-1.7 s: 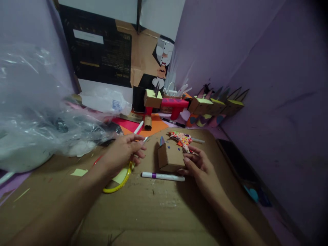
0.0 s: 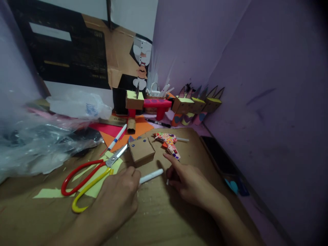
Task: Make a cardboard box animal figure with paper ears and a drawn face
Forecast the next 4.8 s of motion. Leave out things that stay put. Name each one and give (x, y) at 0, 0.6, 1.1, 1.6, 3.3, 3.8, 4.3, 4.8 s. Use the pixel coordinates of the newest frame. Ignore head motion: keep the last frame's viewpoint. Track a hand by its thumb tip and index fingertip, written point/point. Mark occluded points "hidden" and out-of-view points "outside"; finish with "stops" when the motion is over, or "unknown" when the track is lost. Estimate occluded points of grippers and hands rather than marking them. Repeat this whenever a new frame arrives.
white marker with purple band: (146, 178) (144, 176) (153, 171) stops
scissors with red and yellow handles: (100, 169) (100, 169) (100, 169) (100, 169) (92, 160) (114, 188) (125, 177) (141, 191)
tiny white paper piece: (168, 182) (167, 184) (156, 186) (152, 187) (168, 169) (172, 168) (173, 168) hidden
left hand: (134, 182)/(138, 188) (138, 180)/(138, 183) (154, 189)/(155, 190) (153, 187)/(153, 195) (83, 162)/(85, 152) (126, 188)/(129, 174) (138, 176)/(142, 156) (127, 202)/(151, 171)
right hand: (174, 184)/(161, 156) (176, 186)/(158, 163) (160, 182)/(157, 155) (150, 188)/(155, 159) (166, 169)/(173, 155) (172, 166)/(178, 152) (172, 167)/(177, 152) (165, 182)/(171, 151)

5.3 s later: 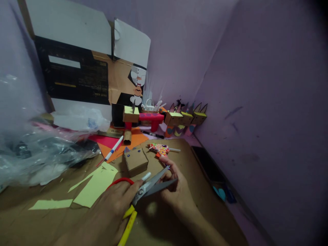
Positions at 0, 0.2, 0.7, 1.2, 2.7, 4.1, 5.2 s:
scissors with red and yellow handles: (134, 200) (134, 200) (134, 200) (134, 199) (130, 197) (128, 197) (133, 202)
left hand: (124, 211)/(147, 185) (122, 212)/(145, 186) (120, 207)/(143, 183) (119, 209)/(141, 185) (130, 202)/(143, 195) (138, 203)/(141, 194) (123, 210)/(142, 186)
right hand: (154, 188)/(159, 160) (155, 187)/(160, 160) (157, 187)/(161, 159) (159, 188)/(161, 161) (158, 187)/(162, 159) (138, 204)/(145, 170) (159, 193)/(160, 159)

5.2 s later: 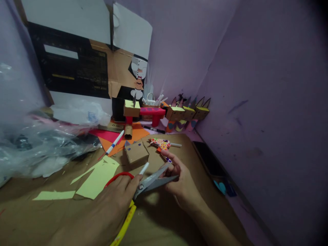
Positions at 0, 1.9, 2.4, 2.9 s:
right hand: (160, 186)/(161, 153) (159, 185)/(161, 156) (157, 182)/(161, 156) (155, 182)/(156, 167)

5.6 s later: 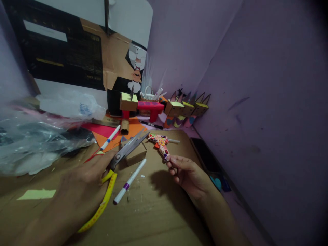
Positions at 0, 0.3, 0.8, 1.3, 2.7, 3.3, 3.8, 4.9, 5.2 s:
scissors with red and yellow handles: (111, 168) (116, 174) (105, 175) (101, 174) (119, 183) (128, 189) hidden (130, 189) (130, 189)
tiny white paper piece: (169, 159) (166, 159) (168, 160) (142, 182) (155, 173) (162, 172) (166, 167) (138, 192) (137, 192)
left hand: (110, 171)/(122, 151) (112, 177)/(123, 163) (119, 172)/(121, 162) (114, 166)/(117, 158) (119, 182)/(129, 175) (114, 191)/(134, 174) unknown
right hand: (170, 160)/(167, 160) (166, 160)/(167, 161) (167, 163)/(167, 165) (149, 193)/(141, 186) (154, 177)/(156, 174) (159, 174)/(161, 172) (165, 171)/(165, 168) (133, 197)/(139, 196) (133, 196)/(138, 195)

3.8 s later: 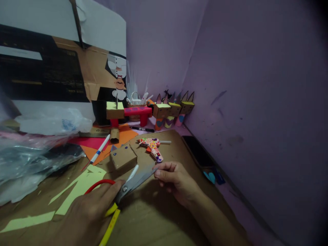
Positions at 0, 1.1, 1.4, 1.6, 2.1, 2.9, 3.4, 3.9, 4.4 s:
scissors with red and yellow handles: hidden (120, 200) (120, 200) (120, 200) (121, 200) (114, 197) (118, 200) (122, 203) (125, 205)
tiny white paper piece: (154, 172) (128, 202) (128, 202) (127, 202) (128, 203) (145, 181) hidden hidden hidden
right hand: (153, 175)/(154, 172) (123, 208)/(130, 205) (124, 206)/(130, 205) (124, 206)/(129, 203) (128, 206)/(127, 208) (144, 184)/(145, 186) (148, 181)/(149, 180) (147, 189)/(146, 186) (147, 190)/(145, 188)

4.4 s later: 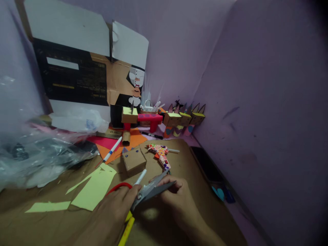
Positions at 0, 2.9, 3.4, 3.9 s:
right hand: (157, 194)/(155, 192) (158, 178)/(157, 182) (153, 183)/(152, 187) (154, 183)/(152, 190)

